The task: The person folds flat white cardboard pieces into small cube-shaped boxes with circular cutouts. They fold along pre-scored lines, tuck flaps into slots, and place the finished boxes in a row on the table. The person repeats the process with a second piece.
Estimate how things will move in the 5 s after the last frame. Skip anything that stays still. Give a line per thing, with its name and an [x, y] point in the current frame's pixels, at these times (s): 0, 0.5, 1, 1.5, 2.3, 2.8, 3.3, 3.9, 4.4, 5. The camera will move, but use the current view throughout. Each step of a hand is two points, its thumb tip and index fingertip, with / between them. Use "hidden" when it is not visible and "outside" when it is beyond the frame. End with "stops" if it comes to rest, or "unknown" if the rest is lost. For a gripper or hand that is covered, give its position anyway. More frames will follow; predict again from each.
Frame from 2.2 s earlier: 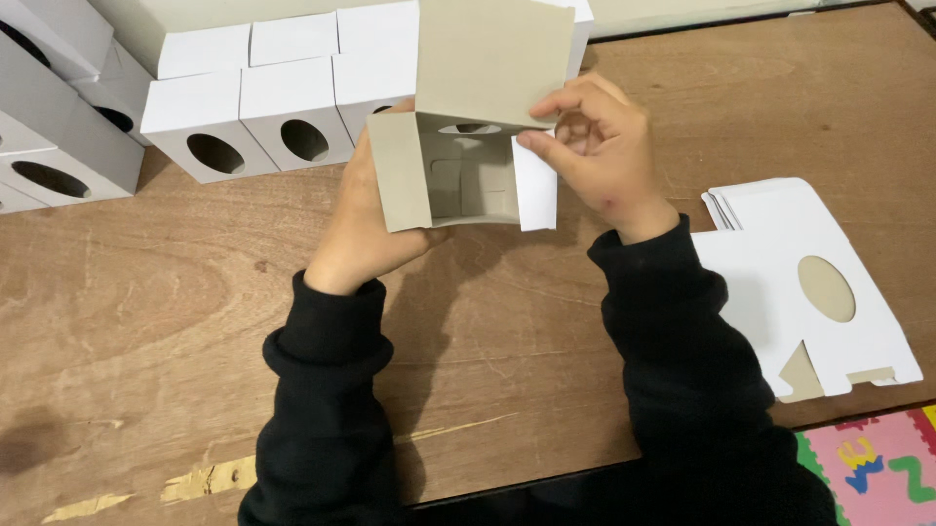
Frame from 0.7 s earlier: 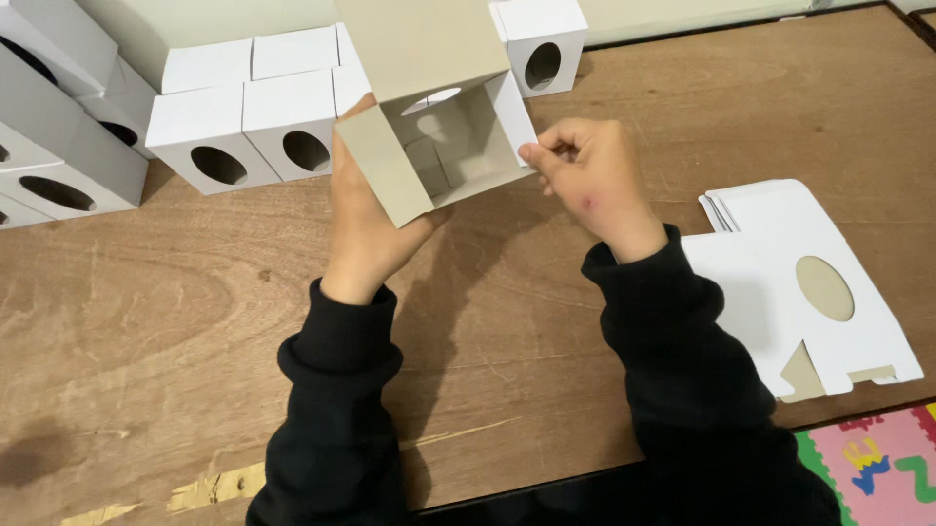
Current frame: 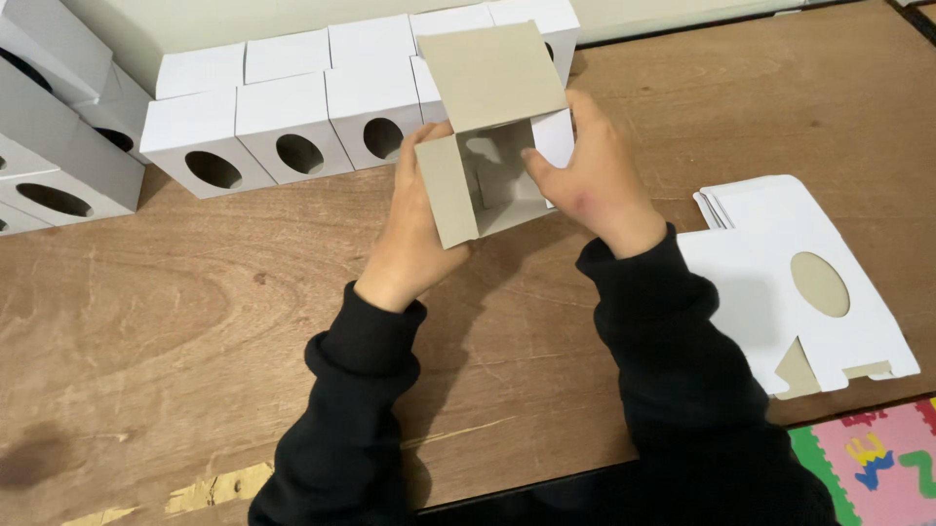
white cardboard box with oval cutout: [500, 172] [512, 179] [514, 190] [509, 185] [509, 198] [486, 243] [485, 242] [478, 254] [459, 165] [456, 151]
left hand: [472, 210]/[482, 139] [461, 229]/[435, 146] [461, 177]/[445, 162] [466, 165]/[447, 185] [494, 205]/[434, 144] [439, 155]/[424, 101] [458, 165]/[443, 142] [442, 168]/[445, 159] [406, 163]/[362, 95] [470, 234]/[391, 143]
right hand: [528, 152]/[548, 103] [586, 65]/[562, 46] [570, 84]/[549, 64] [562, 94]/[544, 101] [554, 96]/[536, 82] [507, 138]/[501, 115] [507, 175]/[495, 124] [514, 145]/[499, 156] [556, 93]/[576, 67] [534, 136]/[553, 74]

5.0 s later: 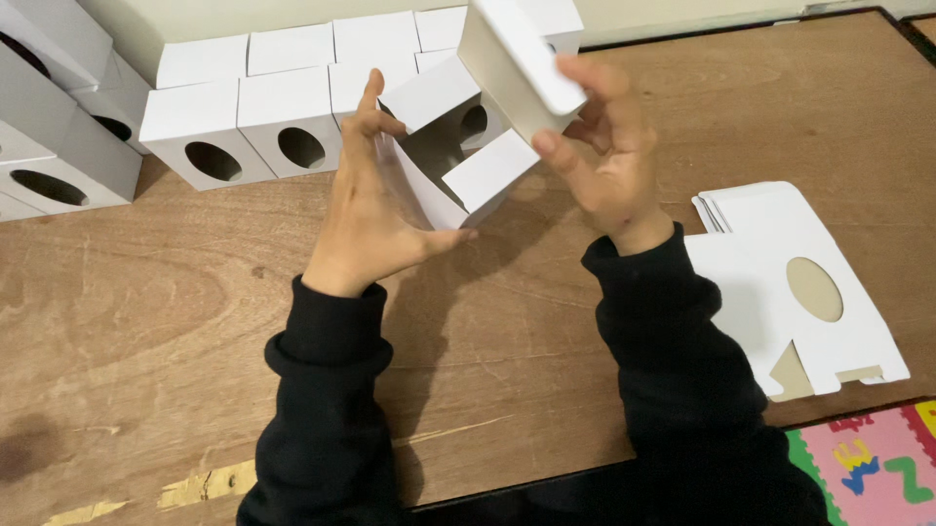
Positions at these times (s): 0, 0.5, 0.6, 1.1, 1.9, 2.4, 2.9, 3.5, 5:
white cardboard box with oval cutout: [462, 149] [448, 156] [446, 159] [443, 163] [482, 211] [495, 183] [493, 180] [548, 107] [516, 65]
left hand: [473, 232]/[398, 139] [469, 233]/[405, 147] [460, 240]/[403, 151] [458, 239]/[404, 132] [469, 276]/[435, 169] [447, 208]/[443, 113] [469, 190]/[471, 160] [529, 149]/[473, 80] [489, 116]/[449, 122]
right hand: [541, 136]/[562, 74] [476, 212]/[461, 183] [480, 213]/[463, 186] [479, 220]/[460, 193] [503, 244]/[473, 175] [490, 188]/[504, 146] [517, 184]/[514, 161] [578, 146]/[586, 85] [546, 112]/[586, 65]

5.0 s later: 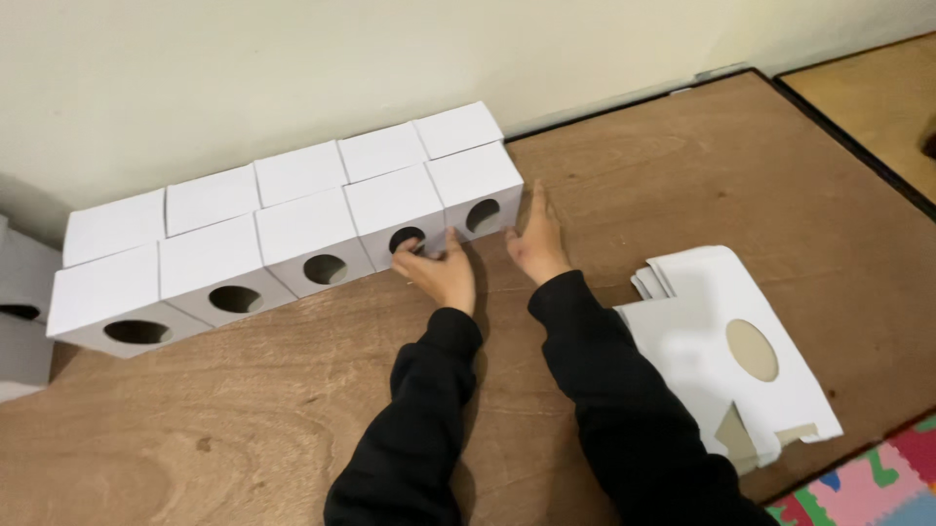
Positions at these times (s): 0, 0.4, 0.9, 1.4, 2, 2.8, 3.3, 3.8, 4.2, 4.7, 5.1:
white cardboard box with oval cutout: [477, 191] [527, 223] stops
flat white cardboard box blank: [727, 355] [727, 355] [491, 279] [504, 266] [479, 291] [485, 385] [487, 388] [457, 355] [452, 318] [439, 325] [434, 325]
left hand: [455, 233]/[416, 242] [484, 262]/[443, 248] [526, 345]/[413, 287] [503, 320]/[421, 267] [448, 326]/[384, 245] [462, 307]/[439, 275] [461, 300]/[452, 290] [425, 288]/[420, 286] [475, 342]/[475, 341] [459, 301]/[439, 301] [443, 302]/[424, 317]
right hand: [509, 228]/[543, 181] [502, 222]/[521, 193] [531, 255]/[538, 253] [540, 234]/[549, 215] [511, 206]/[509, 172] [495, 299]/[481, 281] [475, 293]/[472, 298] [493, 307]/[475, 294] [528, 257]/[486, 259] [488, 309]/[481, 287] [459, 327]/[471, 322]

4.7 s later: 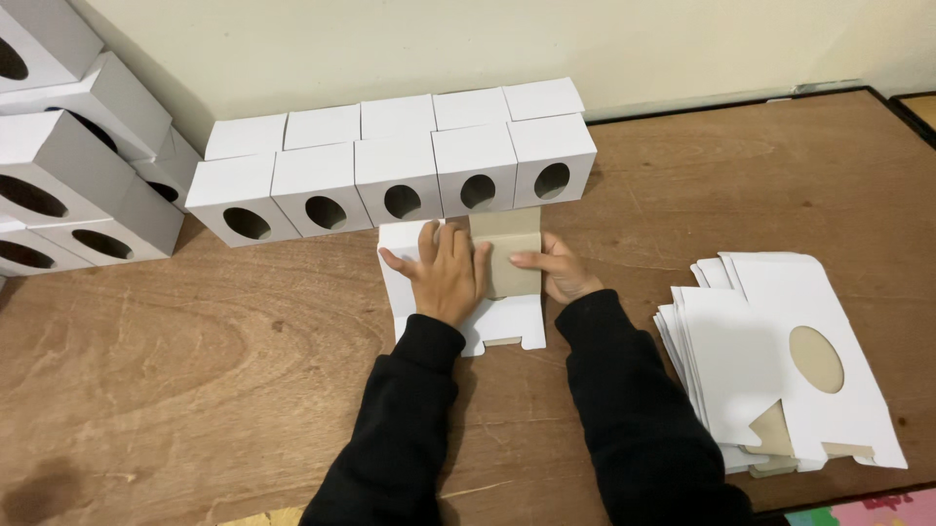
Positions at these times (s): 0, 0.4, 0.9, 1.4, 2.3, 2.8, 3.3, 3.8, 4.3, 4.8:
flat white cardboard box blank: [465, 282] [460, 277] [457, 268] [452, 256] [449, 267] [425, 277] [444, 283] [476, 253] [478, 272] [499, 287]
left hand: [484, 244]/[466, 246] [469, 241]/[450, 257] [476, 250]/[468, 230] [478, 225]/[477, 232] [460, 215]/[465, 223] [444, 219]/[434, 235] [515, 233]/[494, 216] [437, 204]/[370, 158] [444, 244]/[419, 193] [456, 266]/[461, 243]
right hand: [510, 257]/[506, 237] [480, 260]/[492, 259] [496, 262]/[499, 254] [508, 223]/[526, 229] [504, 225]/[518, 254] [478, 229]/[504, 269] [528, 188]/[527, 238] [595, 158]/[610, 207] [497, 254]/[502, 212] [516, 249]/[508, 228]

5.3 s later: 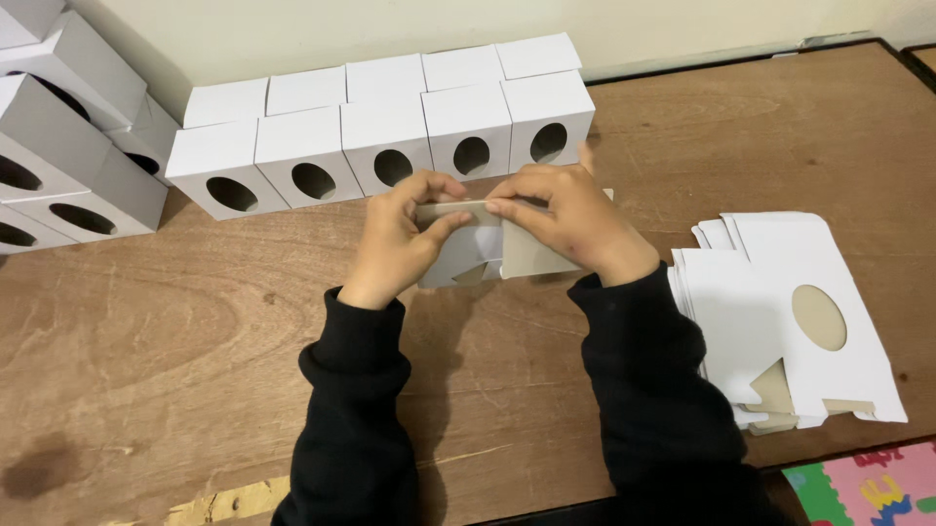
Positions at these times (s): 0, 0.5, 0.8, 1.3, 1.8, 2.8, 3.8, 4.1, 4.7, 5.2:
flat white cardboard box blank: [497, 240] [486, 246] [480, 172] [469, 148] [470, 139] [477, 160] [431, 224] [428, 241] [429, 245] [438, 230]
left hand: [473, 219]/[469, 195] [467, 218]/[459, 179] [444, 184]/[364, 115] [467, 203]/[362, 126] [472, 173]/[456, 172] [484, 186]/[437, 126] [323, 161]/[344, 188] [302, 171]/[345, 216] [331, 146]/[357, 225] [372, 159]/[358, 176]
right hand: [485, 205]/[484, 208] [483, 227]/[487, 207] [509, 161]/[527, 158] [526, 133]/[540, 137] [535, 138]/[539, 100] [483, 163]/[637, 62] [419, 256]/[412, 211] [415, 276]/[401, 221] [417, 297]/[404, 192] [435, 286]/[436, 175]

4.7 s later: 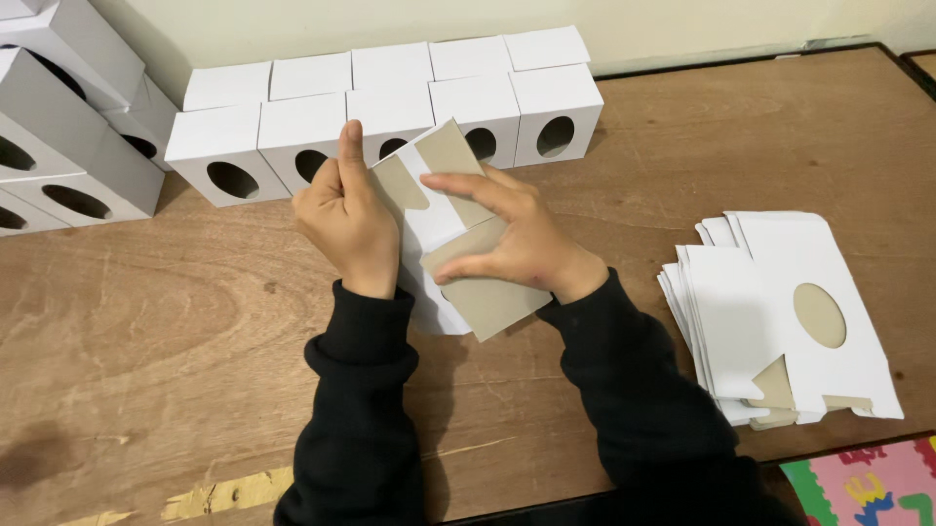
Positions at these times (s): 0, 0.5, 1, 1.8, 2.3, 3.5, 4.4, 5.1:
flat white cardboard box blank: [443, 234] [453, 219] [497, 158] [520, 148] [524, 139] [507, 153] [520, 145] [506, 153]
left hand: [346, 130]/[369, 213] [388, 145]/[371, 162] [427, 137]/[415, 130] [456, 150]/[468, 152] [506, 195]/[460, 147] [504, 176]/[448, 148] [498, 215]/[491, 161] [479, 167]/[458, 164]
right hand: [430, 286]/[420, 179] [448, 276]/[453, 161] [498, 189]/[558, 82] [505, 173]/[580, 78] [507, 165]/[558, 109] [505, 164]/[527, 124] [524, 149]/[562, 103] [512, 159]/[543, 106]

